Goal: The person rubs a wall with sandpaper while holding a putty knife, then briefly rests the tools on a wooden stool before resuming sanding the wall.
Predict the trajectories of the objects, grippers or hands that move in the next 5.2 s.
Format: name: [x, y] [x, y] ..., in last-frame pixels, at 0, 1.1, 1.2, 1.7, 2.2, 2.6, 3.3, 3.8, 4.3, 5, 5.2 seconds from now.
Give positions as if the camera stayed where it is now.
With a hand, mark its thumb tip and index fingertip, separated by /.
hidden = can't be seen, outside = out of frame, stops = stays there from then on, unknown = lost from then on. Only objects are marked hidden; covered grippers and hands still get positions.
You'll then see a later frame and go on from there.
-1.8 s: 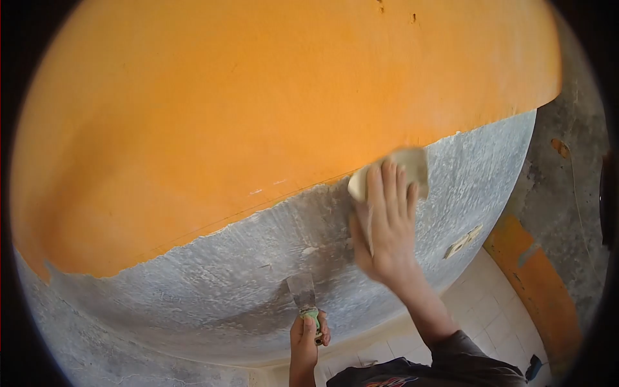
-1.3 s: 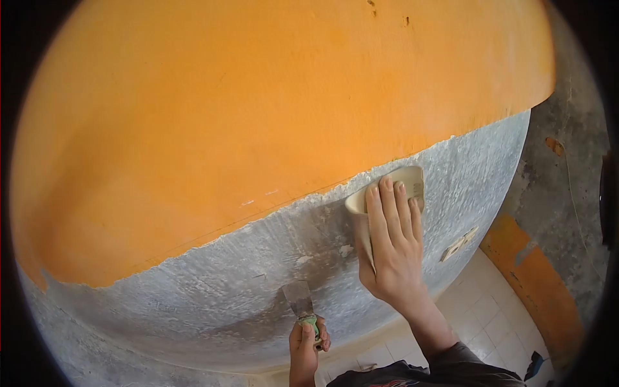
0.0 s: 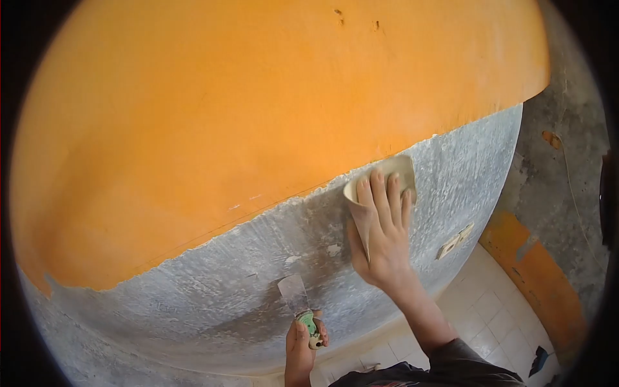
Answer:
beige sandpaper sheet: [380, 189] [393, 208] [391, 205] [384, 217] [357, 279] [343, 283] [330, 271] [311, 285] [304, 303] [281, 312] [275, 311]
green-handled putty knife: [302, 311] [308, 308] [308, 307] [308, 307] [301, 312] [285, 321] [271, 325] [255, 329] [247, 336] [241, 343] [240, 347]
left hand: [298, 322]/[318, 316] [301, 317]/[322, 313] [302, 318]/[323, 313] [301, 318]/[322, 312] [294, 324]/[315, 317] [279, 331]/[300, 325] [263, 335]/[286, 330] [247, 338]/[269, 335] [239, 343]/[261, 341] [234, 351]/[256, 355] [233, 356]/[254, 359]
right hand: [359, 226]/[369, 184] [377, 240]/[382, 197] [382, 243]/[384, 195] [369, 252]/[371, 210] [336, 296]/[343, 274] [320, 297]/[327, 275] [308, 291]/[319, 260] [289, 296]/[298, 274] [286, 312]/[290, 293] [268, 325]/[266, 304] [265, 325]/[261, 305]

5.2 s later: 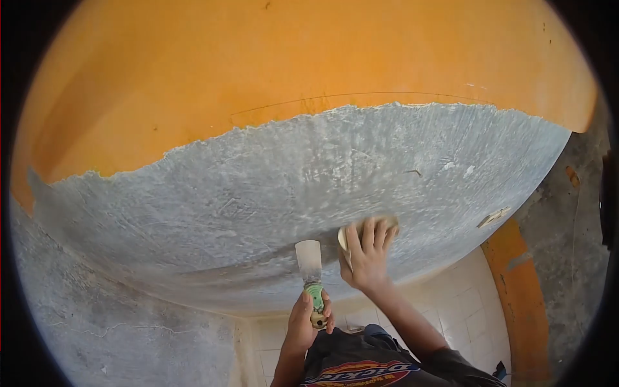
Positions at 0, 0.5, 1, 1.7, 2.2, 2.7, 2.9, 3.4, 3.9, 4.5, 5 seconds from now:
beige sandpaper sheet: [367, 236] [367, 244] [370, 250] [422, 223] [454, 204] [488, 186] [479, 186] [462, 201] [462, 195] [489, 139] [446, 182]
green-handled putty knife: [312, 282] [315, 285] [321, 279] [343, 273] [376, 262] [398, 254] [401, 253] [408, 251] [398, 256] [374, 267] [355, 267]
left hand: [303, 293]/[326, 298] [310, 298]/[329, 301] [312, 288]/[334, 295] [334, 283]/[351, 290] [370, 271]/[381, 278] [395, 264]/[401, 272] [399, 262]/[404, 271] [406, 258]/[410, 267] [393, 264]/[406, 270] [370, 276]/[384, 277] [348, 278]/[365, 280]
right hand: [344, 254]/[351, 227] [346, 258]/[350, 232] [349, 262]/[355, 239] [397, 231]/[412, 210] [431, 215]/[447, 191] [463, 192]/[478, 170] [456, 199]/[470, 175] [448, 216]/[455, 186] [441, 202]/[454, 176] [456, 164]/[481, 129] [417, 200]/[432, 166]

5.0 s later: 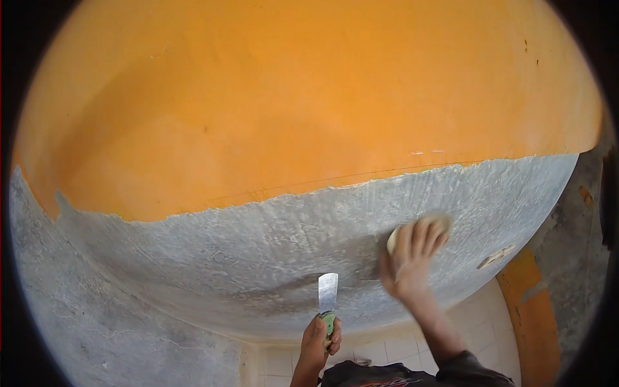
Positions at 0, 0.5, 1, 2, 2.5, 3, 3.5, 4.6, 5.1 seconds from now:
beige sandpaper sheet: [417, 238] [388, 278] [359, 287] [310, 284] [364, 284] [403, 275] [450, 253] [440, 245] [460, 251]
green-handled putty knife: [327, 311] [315, 311] [299, 315] [262, 314] [279, 316] [291, 315] [314, 313] [382, 301] [392, 292]
left hand: [318, 319]/[338, 322] [304, 320]/[324, 325] [288, 321]/[307, 330] [250, 321]/[276, 325] [267, 322]/[290, 329] [279, 321]/[298, 332] [302, 318]/[321, 329] [374, 309]/[386, 317] [385, 301]/[397, 309]
right hand: [387, 255]/[401, 224] [362, 283]/[380, 262] [337, 294]/[352, 273] [301, 296]/[289, 271] [342, 286]/[358, 268] [373, 273]/[401, 257] [415, 255]/[447, 237] [419, 261]/[436, 234] [437, 257]/[463, 235]

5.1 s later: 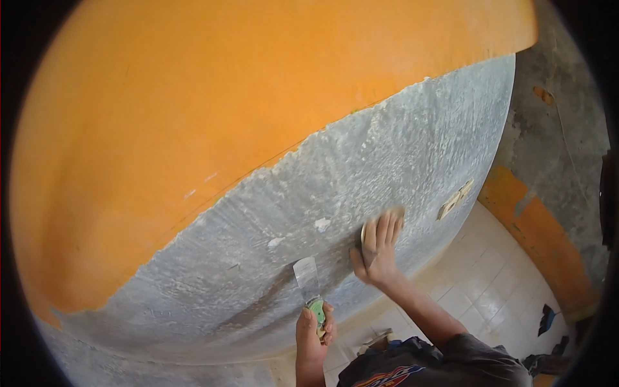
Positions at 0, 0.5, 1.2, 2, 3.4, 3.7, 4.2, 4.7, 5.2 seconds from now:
beige sandpaper sheet: [381, 228] [394, 221] [425, 143] [428, 144] [362, 216] [361, 211] [331, 266] [303, 294] [273, 311]
green-handled putty knife: [312, 297] [318, 294] [321, 297] [322, 296] [315, 302] [306, 309] [278, 321] [243, 335] [229, 344]
left hand: [304, 311]/[329, 310] [308, 307]/[334, 306] [313, 308]/[338, 308] [313, 307]/[339, 307] [305, 315]/[332, 310] [297, 320]/[325, 315] [268, 332]/[295, 333] [235, 345]/[259, 346] [222, 352]/[244, 353]
right hand: [358, 242]/[376, 210] [376, 230]/[391, 196] [397, 175]/[411, 131] [412, 168]/[421, 123] [341, 235]/[347, 196] [336, 236]/[344, 198] [312, 273]/[318, 246] [293, 299]/[294, 278] [266, 322]/[259, 303]

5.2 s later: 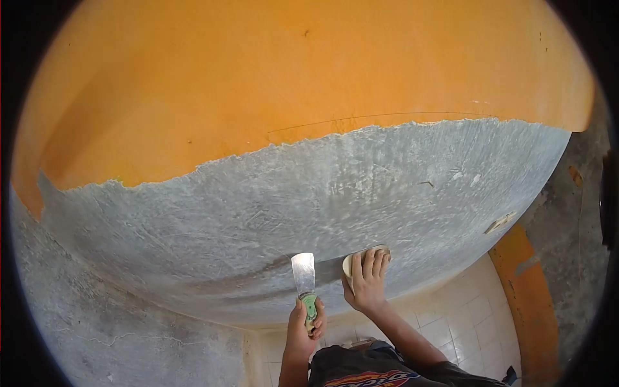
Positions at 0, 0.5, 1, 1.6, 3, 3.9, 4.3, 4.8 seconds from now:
beige sandpaper sheet: [366, 263] [358, 262] [360, 262] [409, 238] [469, 210] [487, 182] [483, 189] [496, 178]
green-handled putty knife: [307, 292] [302, 293] [301, 292] [332, 280] [414, 255] [443, 243] [459, 225] [460, 226]
left hand: [295, 301]/[320, 306] [290, 300]/[316, 307] [289, 299]/[314, 306] [319, 288]/[339, 297] [408, 261]/[418, 272] [439, 248]/[448, 257] [459, 233]/[463, 240] [461, 236]/[463, 241]
right hand: [346, 275]/[357, 249] [337, 274]/[346, 247] [341, 274]/[354, 250] [392, 240]/[415, 222] [457, 216]/[471, 195] [480, 192]/[491, 167] [472, 205]/[484, 176] [470, 201]/[485, 172]

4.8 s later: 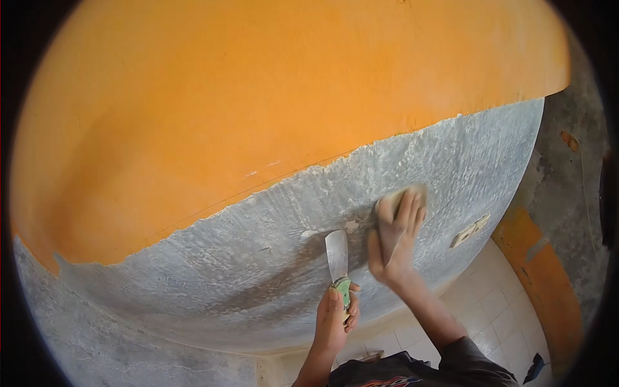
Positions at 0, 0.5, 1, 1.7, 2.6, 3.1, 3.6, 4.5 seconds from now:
beige sandpaper sheet: [399, 210] [366, 234] [362, 242] [270, 268] [200, 268] [191, 274] [282, 287] [348, 267]
green-handled putty knife: [340, 277] [306, 302] [274, 311] [237, 320] [216, 324] [214, 327] [233, 326] [277, 319]
left hand: [330, 291]/[356, 289] [297, 312]/[321, 311] [263, 319]/[289, 323] [225, 327]/[251, 330] [208, 332]/[231, 333] [208, 334]/[228, 335] [225, 332]/[246, 333] [266, 325]/[286, 329]
right hand: [364, 243]/[373, 209] [345, 252]/[353, 220] [335, 258]/[347, 231] [258, 294]/[250, 271] [204, 297]/[189, 272] [199, 299]/[179, 279] [265, 298]/[264, 281] [329, 270]/[347, 253]

